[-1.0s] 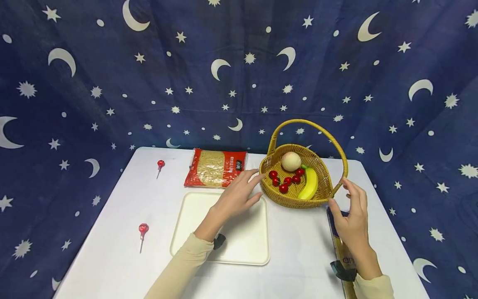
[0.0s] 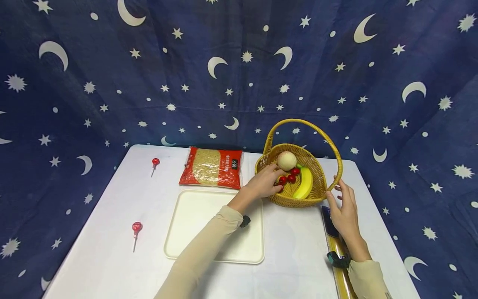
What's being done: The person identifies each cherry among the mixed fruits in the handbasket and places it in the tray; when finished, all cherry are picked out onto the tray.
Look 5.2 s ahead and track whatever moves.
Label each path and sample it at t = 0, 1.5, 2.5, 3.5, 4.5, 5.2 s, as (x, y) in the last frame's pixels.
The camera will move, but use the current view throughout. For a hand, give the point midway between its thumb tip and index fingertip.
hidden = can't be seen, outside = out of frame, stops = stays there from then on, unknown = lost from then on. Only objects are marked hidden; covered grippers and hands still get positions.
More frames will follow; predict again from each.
dark red cherry: hidden hidden (273, 175) (219, 197) hidden hidden
left hand: (287, 181) (289, 190) (281, 178) (227, 199) (202, 212) (204, 209)

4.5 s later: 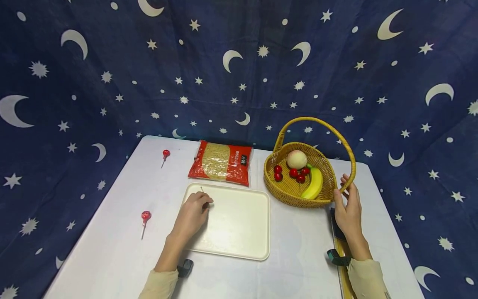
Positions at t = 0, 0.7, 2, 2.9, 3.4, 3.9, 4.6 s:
dark red cherry: (279, 177) (279, 177) (279, 177) hidden hidden hidden (292, 169)
left hand: (210, 207) (212, 204) (271, 175) (291, 170) (285, 178) (287, 180) (297, 170)

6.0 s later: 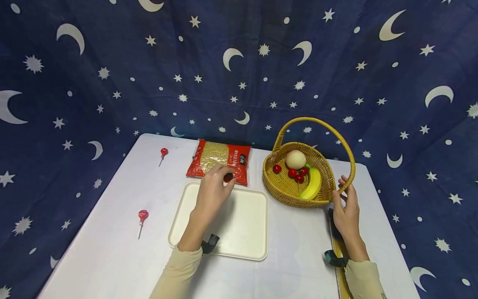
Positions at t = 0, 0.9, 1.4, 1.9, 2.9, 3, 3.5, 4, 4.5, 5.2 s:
dark red cherry: (229, 177) (223, 195) hidden hidden (221, 198) stops
left hand: (235, 176) (227, 197) (232, 192) (247, 180) (290, 167) (290, 167) (287, 169) (287, 175) (287, 175) (289, 163)

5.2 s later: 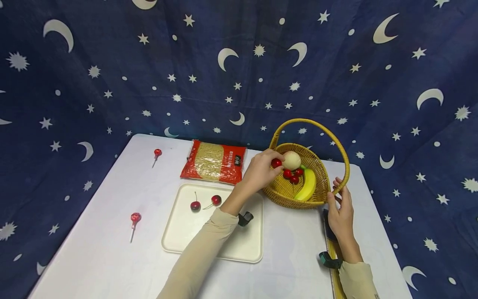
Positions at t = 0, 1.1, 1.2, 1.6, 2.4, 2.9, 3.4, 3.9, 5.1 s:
dark red cherry: (276, 163) (237, 184) (237, 186) (238, 198) hidden hidden (234, 201) stops
left hand: (285, 164) (244, 185) (243, 187) (242, 199) (246, 196) (267, 182) (292, 171) (296, 175) (289, 182)

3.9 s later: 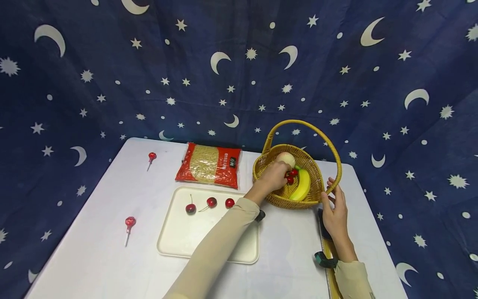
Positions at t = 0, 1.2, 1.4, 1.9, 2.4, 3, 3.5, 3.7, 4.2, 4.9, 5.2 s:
dark red cherry: hidden hidden hidden (283, 167) (263, 175) (202, 185) (183, 207) (184, 216) (186, 226) stops
left hand: (290, 175) (284, 183) (286, 180) (286, 169) (268, 175) (207, 186) (190, 205) (190, 215) (190, 228) (204, 210) (223, 201)

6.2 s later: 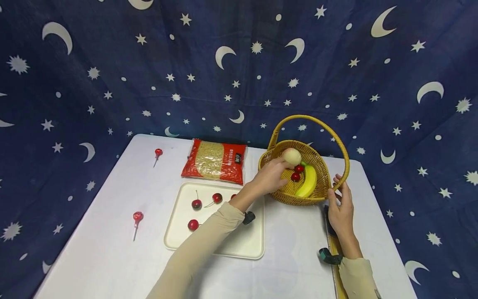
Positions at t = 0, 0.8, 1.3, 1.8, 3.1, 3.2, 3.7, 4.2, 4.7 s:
dark red cherry: (295, 177) hidden hidden (294, 173) (217, 199) (216, 203) (218, 216) hidden hidden
left hand: (292, 174) (299, 184) (297, 187) (299, 175) (222, 199) (221, 203) (221, 217) (226, 211) (246, 195)

